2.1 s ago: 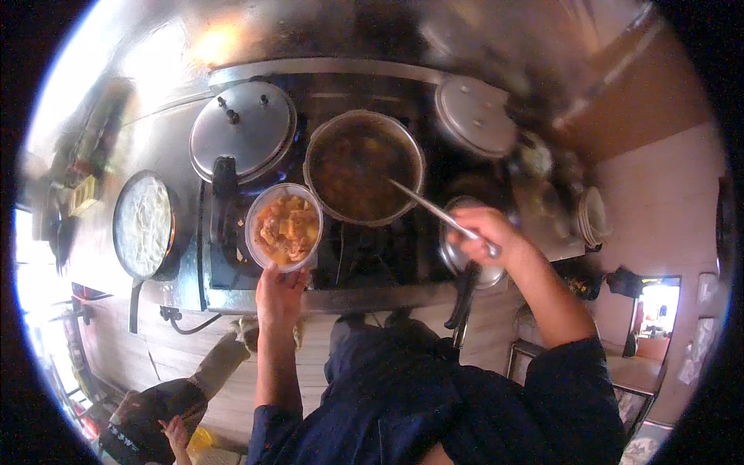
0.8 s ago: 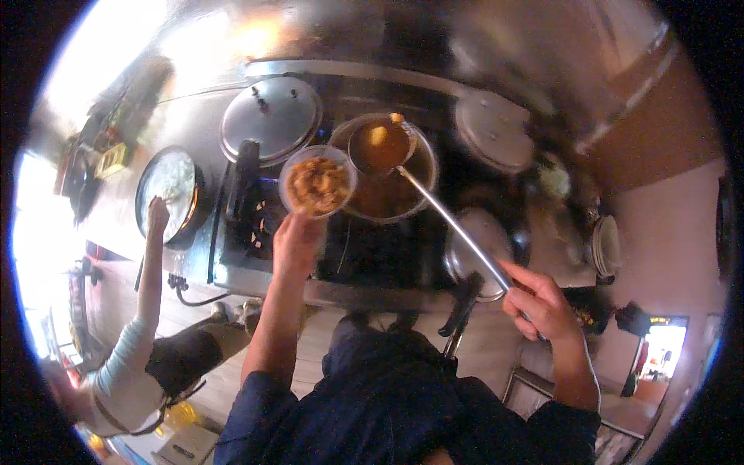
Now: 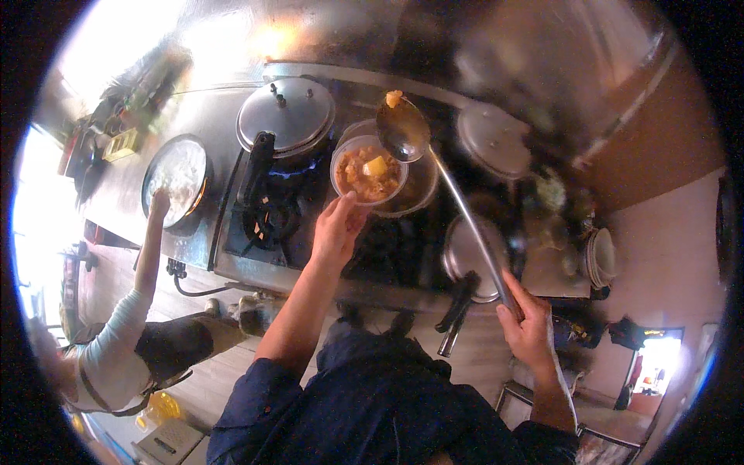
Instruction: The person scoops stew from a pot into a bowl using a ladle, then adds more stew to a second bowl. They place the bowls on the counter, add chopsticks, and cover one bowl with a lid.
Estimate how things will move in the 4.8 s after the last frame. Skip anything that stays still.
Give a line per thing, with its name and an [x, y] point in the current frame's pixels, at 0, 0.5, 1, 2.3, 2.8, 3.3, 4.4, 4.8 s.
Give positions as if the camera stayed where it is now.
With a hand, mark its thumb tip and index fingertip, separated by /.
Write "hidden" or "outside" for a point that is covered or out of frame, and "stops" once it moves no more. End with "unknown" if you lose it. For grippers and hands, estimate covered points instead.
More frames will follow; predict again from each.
long-handled metal ladle: [456, 193] [465, 200] [462, 206] [431, 211] [429, 203] [429, 191] [434, 212] [438, 204]
clear plastic bowl: [369, 171] [374, 156] [339, 167] [301, 196] [315, 187] [351, 170] [305, 185] [304, 187]
left hand: [348, 194]/[358, 194] [356, 180]/[361, 180] [318, 192]/[328, 191] [279, 221]/[291, 218] [294, 213]/[302, 212] [330, 193]/[341, 194] [281, 209]/[294, 208] [282, 212]/[294, 212]
right hand: [503, 307]/[506, 271] [507, 316]/[514, 279] [495, 296]/[495, 266] [455, 231]/[451, 232] [481, 272]/[468, 251] [492, 299]/[488, 264] [470, 228]/[468, 234] [474, 218]/[461, 223]

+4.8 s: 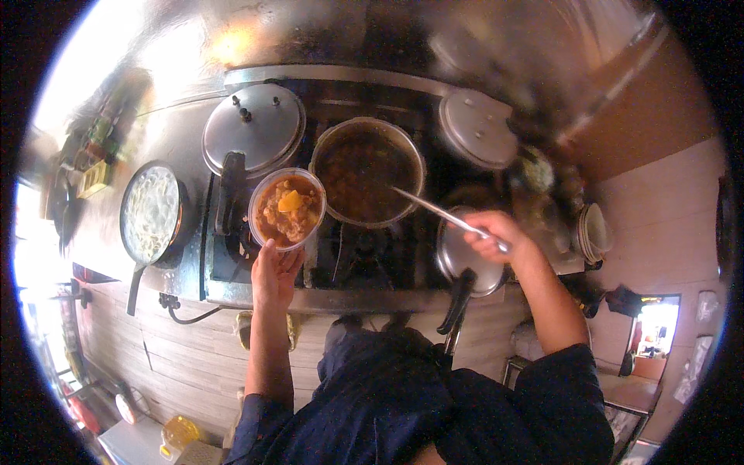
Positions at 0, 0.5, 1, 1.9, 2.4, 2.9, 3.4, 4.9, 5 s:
long-handled metal ladle: [430, 208] [422, 211] [423, 194] [412, 207] [424, 184] [404, 187] [404, 208] [401, 202] [401, 202]
clear plastic bowl: [287, 208] [296, 198] [315, 196] [312, 214] [291, 215] [256, 270] [405, 298] [582, 252] [580, 251]
left hand: [268, 240]/[281, 236] [270, 231]/[282, 227] [301, 213]/[311, 211] [300, 214]/[313, 210] [289, 221]/[302, 218] [273, 281]/[288, 266] [320, 308]/[328, 301] [520, 258]/[517, 261] [517, 265]/[514, 269]
right hand: [469, 219]/[457, 225] [471, 256]/[457, 244] [502, 293]/[491, 258] [480, 339]/[483, 305] [479, 332]/[484, 291] [437, 253]/[431, 225] [426, 281]/[422, 274] [549, 265]/[543, 266] [552, 257]/[551, 254]

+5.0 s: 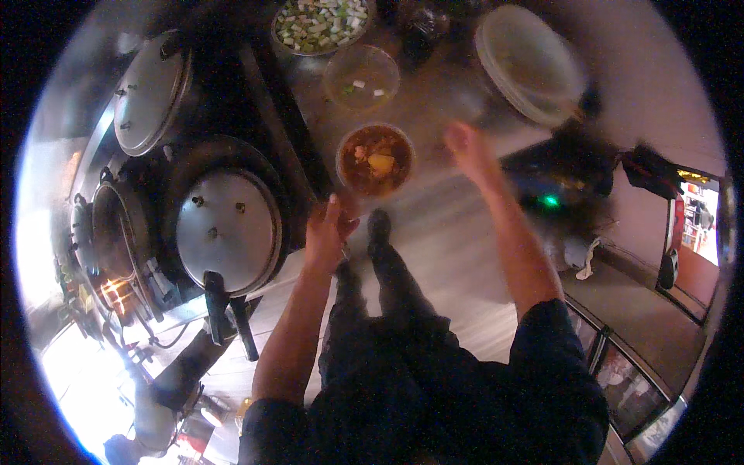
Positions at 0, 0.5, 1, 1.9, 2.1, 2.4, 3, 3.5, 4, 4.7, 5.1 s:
clear plastic bowl: [375, 160] [375, 160] [375, 160] [375, 160] [375, 160] [362, 172] [326, 390] outside outside outside outside
clear round plastic lid: hidden [464, 144] [372, 181] [363, 162] [360, 160] [368, 155] [362, 319] [306, 446] outside outside outside
left hand: [333, 199]/[346, 199] [370, 244]/[376, 239] [340, 210]/[349, 218] [345, 179]/[343, 187] [341, 173]/[341, 179] [344, 173]/[345, 174] [343, 350]/[342, 339] [317, 452]/[309, 438] outside outside outside
right hand: [446, 138]/[450, 131] [481, 174]/[485, 170] [420, 187]/[422, 176] [354, 172]/[343, 143] [351, 166]/[342, 139] [403, 150]/[405, 141] [400, 317]/[397, 281] [300, 456]/[291, 438] outside/[308, 464] outside/[289, 459] outside/[302, 463]

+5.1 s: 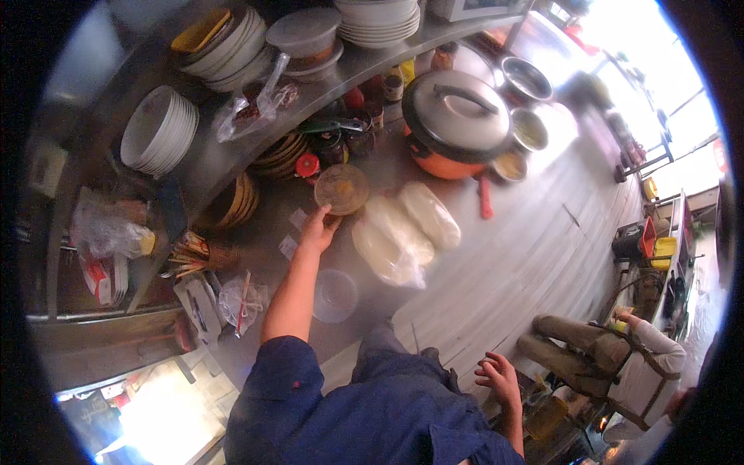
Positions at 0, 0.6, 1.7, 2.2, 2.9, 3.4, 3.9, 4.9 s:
left hand: [326, 206]/[327, 203] [324, 202]/[324, 201] outside outside outside outside outside outside
right hand: [486, 364]/[488, 354] [480, 410]/[484, 401] outside outside outside outside outside outside

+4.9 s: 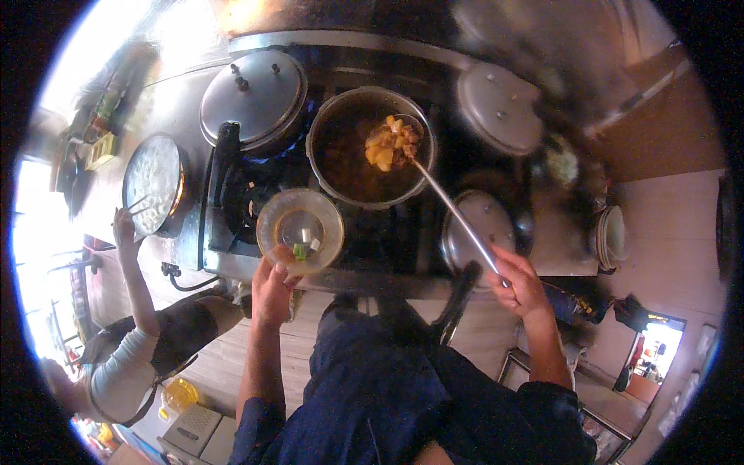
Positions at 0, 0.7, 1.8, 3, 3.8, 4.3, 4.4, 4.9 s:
long-handled metal ladle: [443, 195] [448, 189] [436, 194] [427, 192] [419, 144] [421, 178] [431, 182] [460, 192]
clear plastic bowl: [300, 231] [359, 145] [344, 178] [348, 168] [275, 219] [282, 234] [280, 232] [292, 191]
left hand: [282, 260]/[285, 248] [340, 177]/[353, 177] [323, 217]/[335, 200] [332, 208]/[343, 197] [271, 252]/[278, 241] [268, 274]/[278, 260] [268, 273]/[276, 258] [278, 229]/[287, 220]
right hand: [500, 264]/[487, 248] [525, 311]/[513, 280] [535, 326]/[516, 294] [515, 319]/[516, 286] [484, 197]/[474, 174] [476, 209]/[464, 202] [492, 223]/[480, 214] [527, 261]/[513, 247]

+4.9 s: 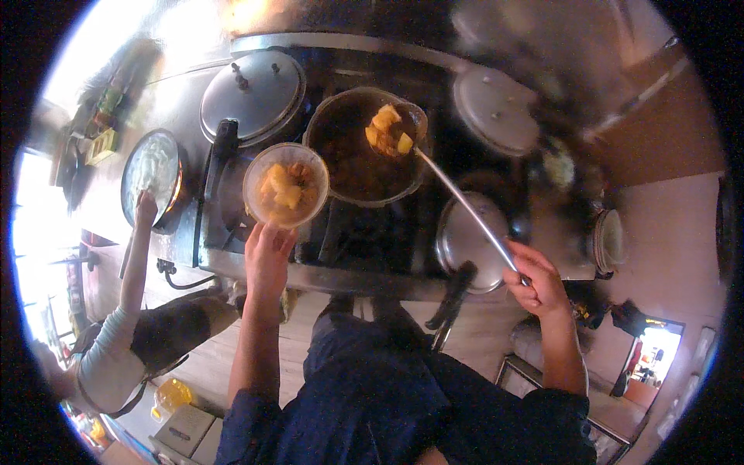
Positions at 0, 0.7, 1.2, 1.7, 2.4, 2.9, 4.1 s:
long-handled metal ladle: [451, 188] [425, 196] [429, 190] [427, 184] [425, 151] [424, 172] [430, 194]
clear plastic bowl: [286, 186] [333, 167] [328, 167] [333, 162] [260, 211] [272, 234] [326, 163]
left hand: [271, 221]/[280, 214] [315, 199]/[327, 193] [309, 203]/[323, 194] [310, 198]/[323, 191] [245, 246]/[254, 239] [250, 268]/[261, 259] [306, 193]/[315, 190]
right hand: [519, 257]/[505, 244] [516, 312]/[503, 284] [520, 319]/[512, 287] [512, 312]/[516, 277] [479, 215]/[473, 190] [464, 196]/[452, 188] [537, 310]/[516, 283]

